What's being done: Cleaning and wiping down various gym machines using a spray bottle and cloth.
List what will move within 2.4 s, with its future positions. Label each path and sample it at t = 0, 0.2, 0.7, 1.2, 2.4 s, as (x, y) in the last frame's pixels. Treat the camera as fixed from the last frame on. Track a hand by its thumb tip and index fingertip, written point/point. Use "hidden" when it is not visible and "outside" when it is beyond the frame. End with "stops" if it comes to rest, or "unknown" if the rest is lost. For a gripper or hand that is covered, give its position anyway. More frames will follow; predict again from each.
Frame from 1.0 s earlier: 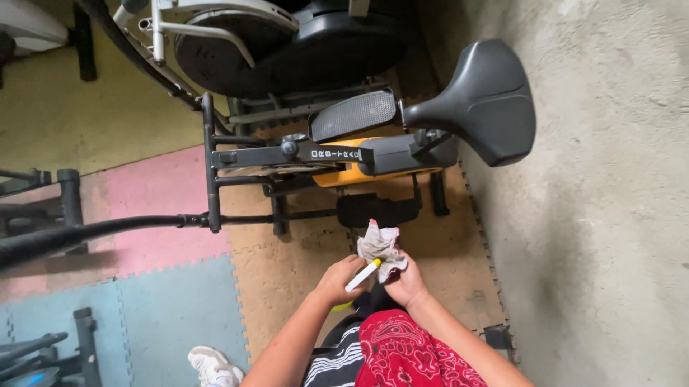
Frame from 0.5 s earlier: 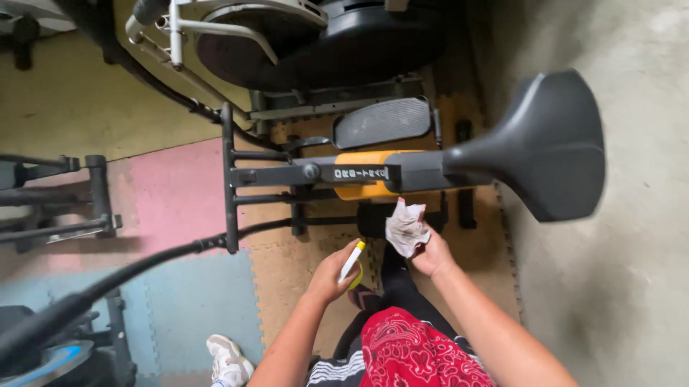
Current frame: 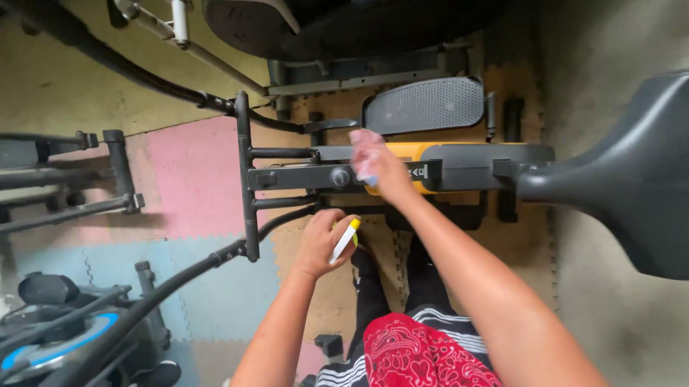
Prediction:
spray bottle with white and yellow nozzle: (344, 242) (341, 222) (363, 194) (369, 193) (371, 190)
pale pink cleaning cloth: (366, 155) (340, 162) (430, 160) (418, 152) (470, 148)
left hand: (350, 245)/(355, 218) (349, 229)/(357, 201) (366, 205)/(380, 177) (373, 201)/(379, 174) (377, 199)/(377, 172)
right hand: (374, 159)/(363, 153) (352, 172)/(346, 158) (437, 165)/(437, 157) (423, 156)/(422, 149) (468, 167)/(467, 150)

